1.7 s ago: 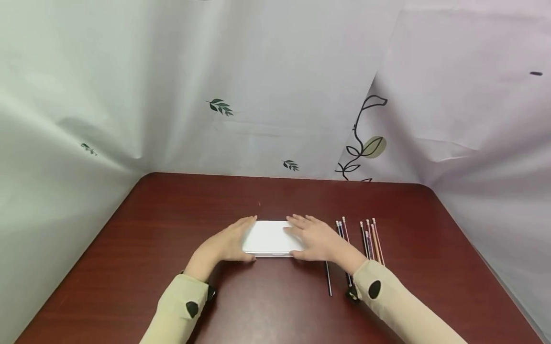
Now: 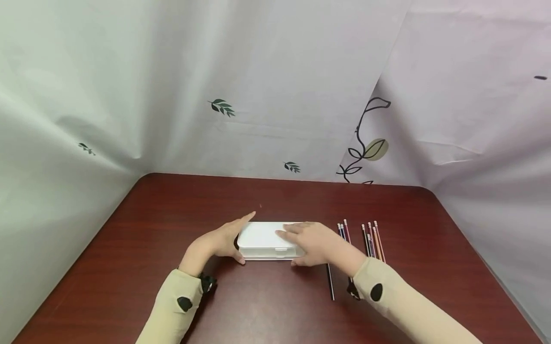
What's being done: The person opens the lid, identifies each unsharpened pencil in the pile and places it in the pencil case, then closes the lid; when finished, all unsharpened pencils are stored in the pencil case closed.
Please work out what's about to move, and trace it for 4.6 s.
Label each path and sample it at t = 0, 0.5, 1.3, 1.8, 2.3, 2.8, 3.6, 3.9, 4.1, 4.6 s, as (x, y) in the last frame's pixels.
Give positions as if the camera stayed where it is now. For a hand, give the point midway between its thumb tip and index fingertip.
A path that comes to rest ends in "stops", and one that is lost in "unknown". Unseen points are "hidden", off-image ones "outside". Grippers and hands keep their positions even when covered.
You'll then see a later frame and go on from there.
white hinged pencil case: (275, 240) (280, 237) (280, 225) stops
unsharpened dark blue pencil: (329, 264) (329, 264) (329, 264) (329, 264) (329, 264) (329, 264) (331, 266) (334, 253) (336, 237) (314, 209)
right hand: (281, 250) (292, 223) (294, 199) (296, 201) (303, 200) (323, 230) (324, 257) (329, 248) (331, 233) (309, 213)

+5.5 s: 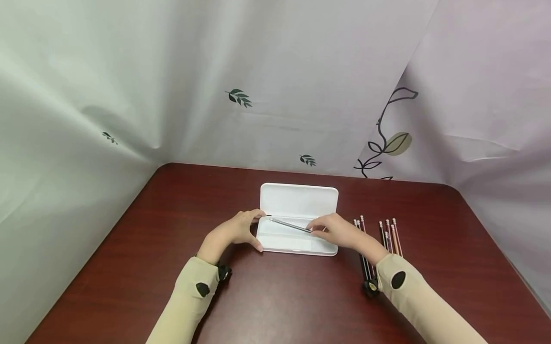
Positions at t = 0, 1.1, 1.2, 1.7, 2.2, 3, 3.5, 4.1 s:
unsharpened dark blue pencil: (364, 257) (364, 257) (364, 257) (364, 257) (366, 257) (364, 253) (365, 248) (345, 204)
right hand: (307, 234) (316, 233) (320, 234) (354, 246) (362, 248) (361, 244) (359, 240) (345, 198)

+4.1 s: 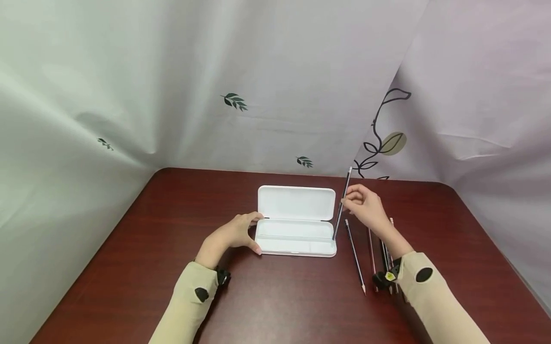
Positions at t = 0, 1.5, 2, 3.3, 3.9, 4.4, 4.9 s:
unsharpened dark blue pencil: (342, 204) (296, 232) stops
unsharpened red pencil: (372, 254) (372, 254) (372, 254) (372, 254) (370, 253) (368, 249) (360, 231)
right hand: (342, 198) (298, 235) (297, 235) (369, 250) (366, 257) (367, 254) (357, 233)

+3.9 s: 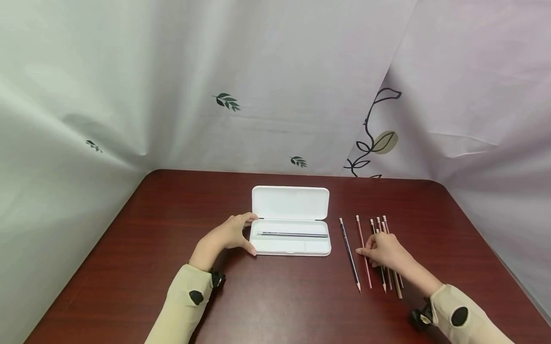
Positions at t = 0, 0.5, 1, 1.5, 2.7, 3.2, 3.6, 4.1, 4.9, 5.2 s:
unsharpened red pencil: (364, 251) (363, 246) (354, 229) (330, 196) (292, 230) stops
right hand: (361, 255) (361, 252) (351, 232) (326, 201) (294, 236) (293, 236) (303, 231) (330, 230) (381, 245) (380, 247)

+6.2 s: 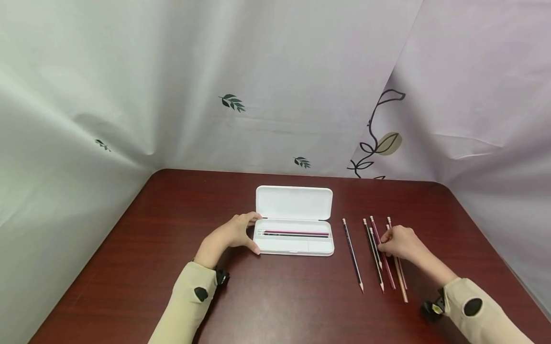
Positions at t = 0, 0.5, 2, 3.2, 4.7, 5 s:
unsharpened red pencil: (383, 252) (383, 240) (315, 205) (294, 230) stops
right hand: (379, 251) (378, 237) (314, 211) (301, 232) (398, 252) (394, 255)

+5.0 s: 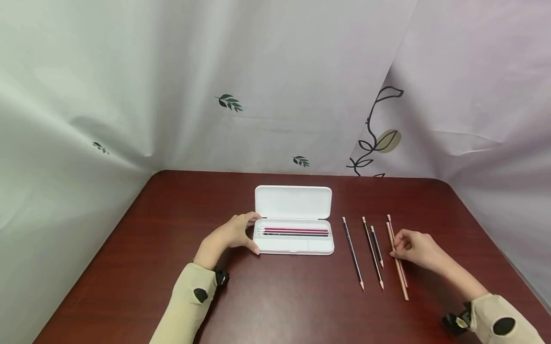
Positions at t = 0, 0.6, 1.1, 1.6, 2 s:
unsharpened natural wood pencil: (397, 261) (387, 257) (389, 254) (376, 225) (351, 197)
right hand: (394, 254) (382, 248) (383, 245) (373, 217) (349, 191)

